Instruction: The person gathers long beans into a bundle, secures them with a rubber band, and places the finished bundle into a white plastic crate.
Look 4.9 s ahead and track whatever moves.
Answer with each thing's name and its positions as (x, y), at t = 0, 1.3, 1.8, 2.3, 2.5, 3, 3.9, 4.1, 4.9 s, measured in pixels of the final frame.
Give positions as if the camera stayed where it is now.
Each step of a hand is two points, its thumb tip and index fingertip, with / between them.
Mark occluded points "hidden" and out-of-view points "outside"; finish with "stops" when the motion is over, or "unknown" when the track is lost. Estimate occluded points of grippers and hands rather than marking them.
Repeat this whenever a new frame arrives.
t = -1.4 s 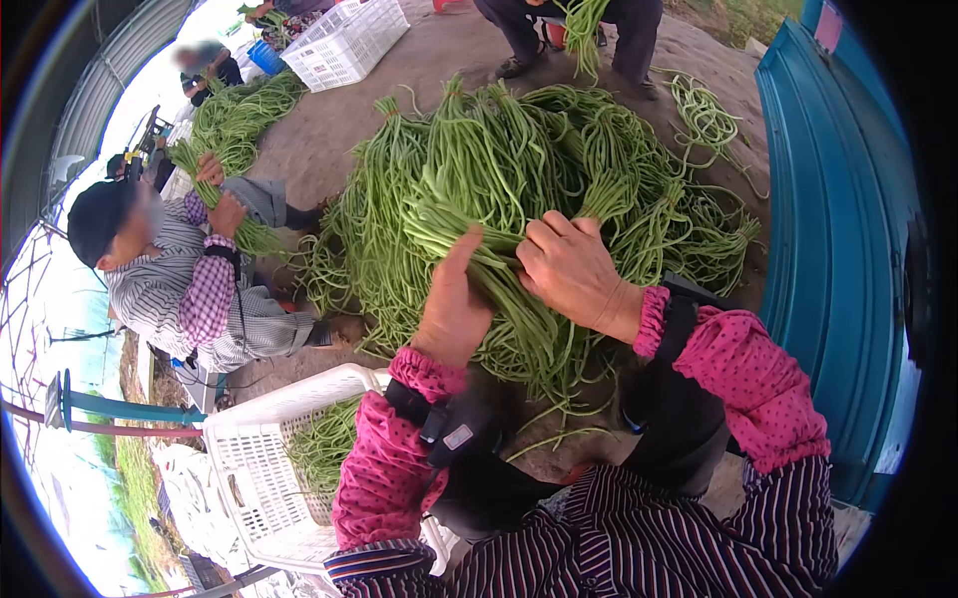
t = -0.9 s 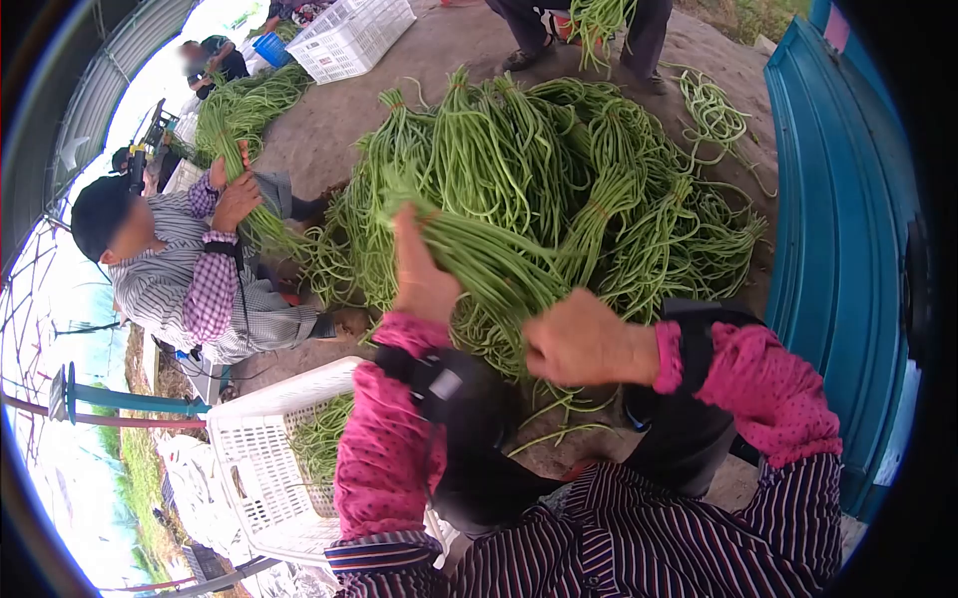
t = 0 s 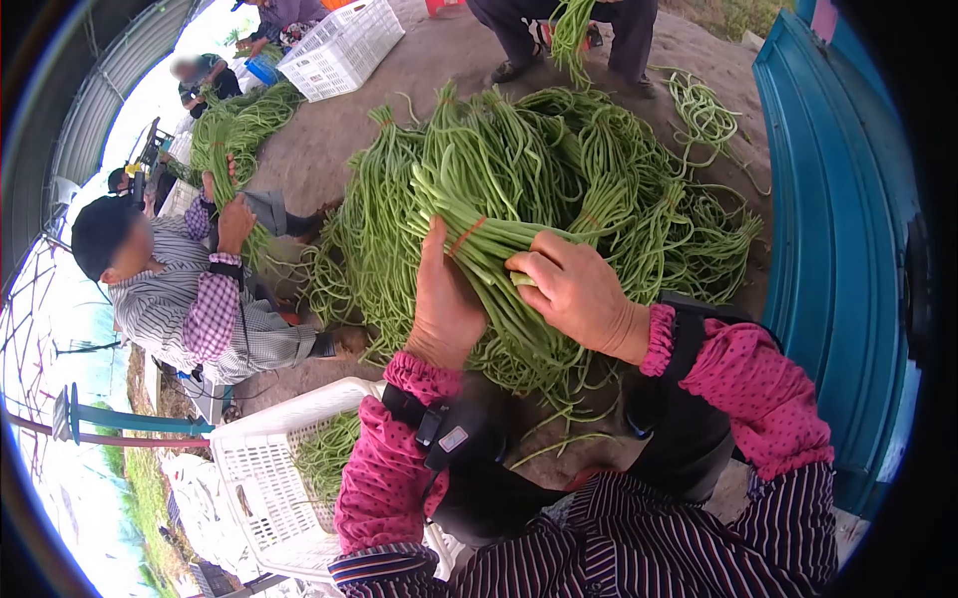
bundle of long beans with red rubber band: (494, 262) (503, 269) (487, 262) (482, 291) (479, 283) (493, 281) (495, 265) (494, 267) (464, 253)
short green bean piece: hidden hidden hidden (588, 237) (697, 102) hidden hidden hidden hidden
left hand: (436, 218)/(488, 215) (502, 239)/(512, 240) (429, 217)/(448, 215) (404, 235)/(427, 232) (407, 231)/(437, 227) (407, 225)/(454, 221) (446, 257)/(470, 229) (447, 250)/(474, 226) (402, 230)/(421, 217)
right hand: (522, 289)/(520, 265) (526, 301)/(532, 279) (537, 382)/(542, 365) (619, 261)/(627, 260) (705, 109)/(712, 93) (518, 314)/(511, 270) (535, 212)/(532, 224) (536, 214)/(536, 221) (524, 260)/(539, 256)

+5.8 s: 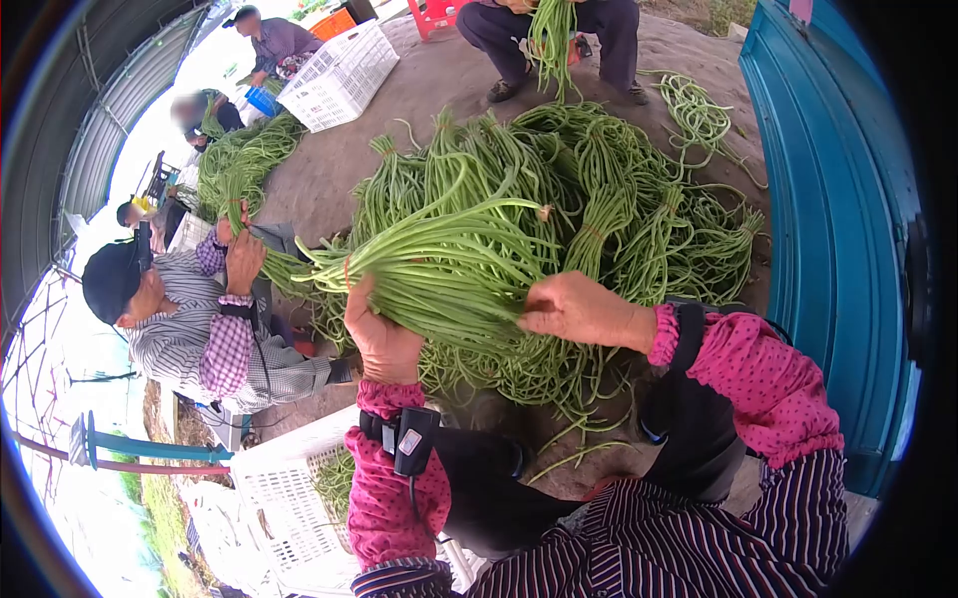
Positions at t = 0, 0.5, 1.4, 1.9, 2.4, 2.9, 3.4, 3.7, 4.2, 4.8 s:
bundle of long beans with red rubber band: (442, 277) (443, 281) (443, 288) (451, 289) (448, 294) (435, 286) (447, 295) (473, 277) (498, 245) (557, 256)
right hand: (524, 321)/(536, 312) (540, 217)/(539, 225) (578, 219)/(592, 216) (579, 220)/(574, 205) (563, 219)/(576, 221) (591, 177)/(599, 191) (586, 169)/(591, 163) (525, 234)/(533, 192) (483, 266)/(483, 214) (544, 170)/(516, 190)

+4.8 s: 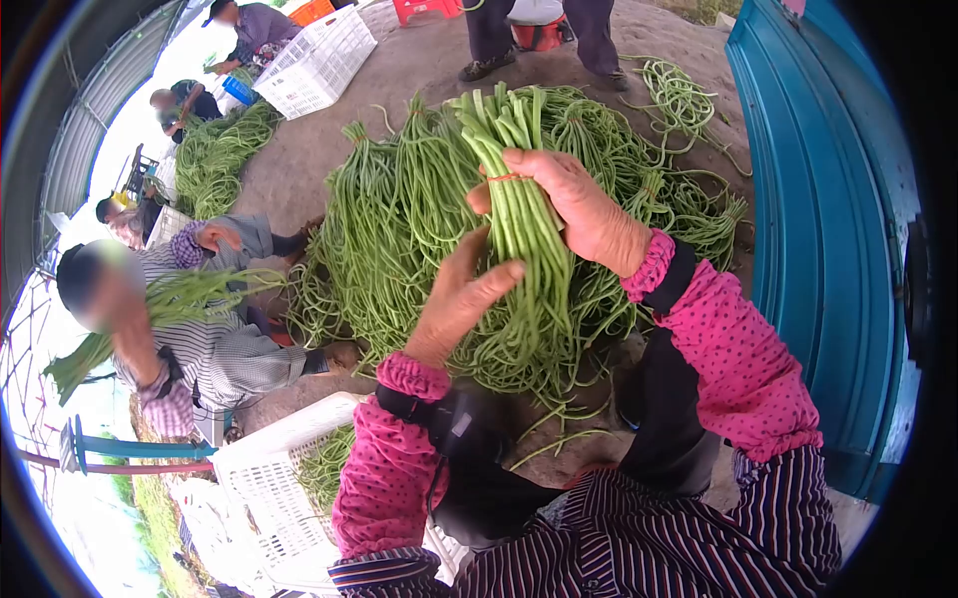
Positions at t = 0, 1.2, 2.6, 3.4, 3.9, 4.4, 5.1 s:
bundle of long beans with red rubber band: (527, 239) (530, 218) (547, 211) (557, 195) (549, 213) (553, 212) (565, 213)
left hand: (521, 266)/(496, 228) (514, 266)/(492, 243) (540, 282)/(474, 225) (503, 271)/(474, 251) (486, 285)/(472, 279) (493, 288)/(467, 293) (505, 275)/(476, 242)
right hand: (512, 150)/(485, 172) (516, 173)/(495, 158) (568, 127)/(531, 118) (610, 101)/(570, 92) (578, 133)/(540, 116) (572, 133)/(539, 117) (572, 140)/(537, 122)

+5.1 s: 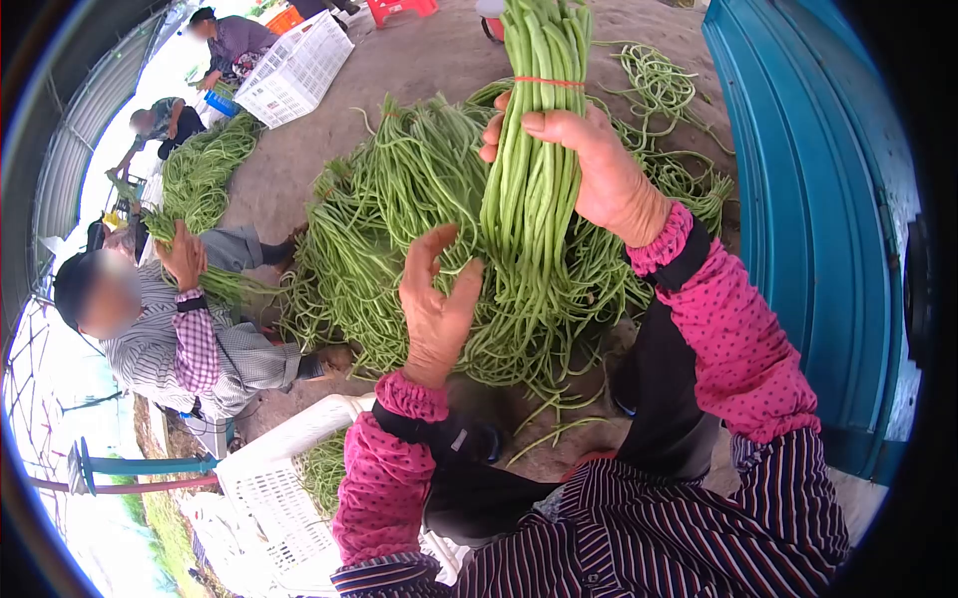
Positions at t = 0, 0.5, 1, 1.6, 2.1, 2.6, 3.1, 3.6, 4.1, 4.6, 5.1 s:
bundle of long beans with red rubber band: (531, 194) (499, 213) (463, 206) (314, 256) (316, 262) (330, 261) (340, 283) (318, 287) (318, 261) (333, 269) (326, 268)
left hand: (479, 265)/(448, 233) (558, 272)/(486, 209) (526, 231)/(497, 206) (354, 238)/(336, 233) (348, 246)/(331, 234) (351, 244)/(345, 232) (291, 266)/(309, 248) (285, 274)/(291, 251) (337, 285)/(346, 233) (333, 279)/(350, 230) (338, 270)/(339, 233)
right hand: (531, 118)/(496, 104) (462, 136)/(453, 128) (427, 125)/(396, 120) (452, 289)/(451, 265) (458, 278)/(455, 265) (452, 292)/(457, 276) (471, 224)/(481, 222) (471, 232)/(474, 227) (427, 262)/(404, 234) (436, 286)/(418, 266) (437, 269)/(442, 270)

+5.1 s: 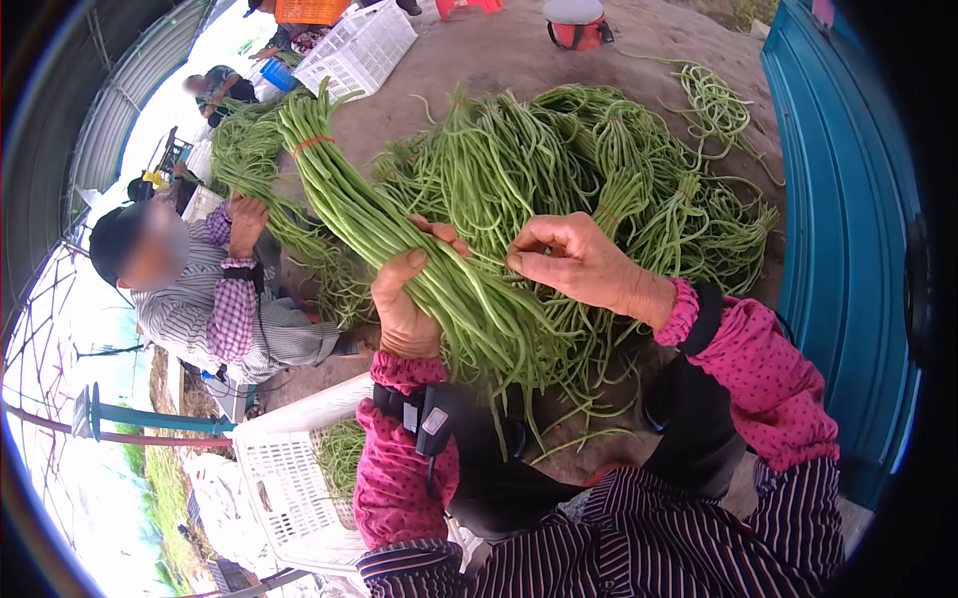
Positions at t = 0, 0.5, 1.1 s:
bundle of long beans with red rubber band: (404, 251) (405, 249) (380, 259)
left hand: (417, 255)/(420, 219) (429, 257)/(436, 223) (404, 264)/(403, 235)
right hand: (514, 267)/(516, 267) (515, 285)/(521, 281) (569, 269)/(576, 260)

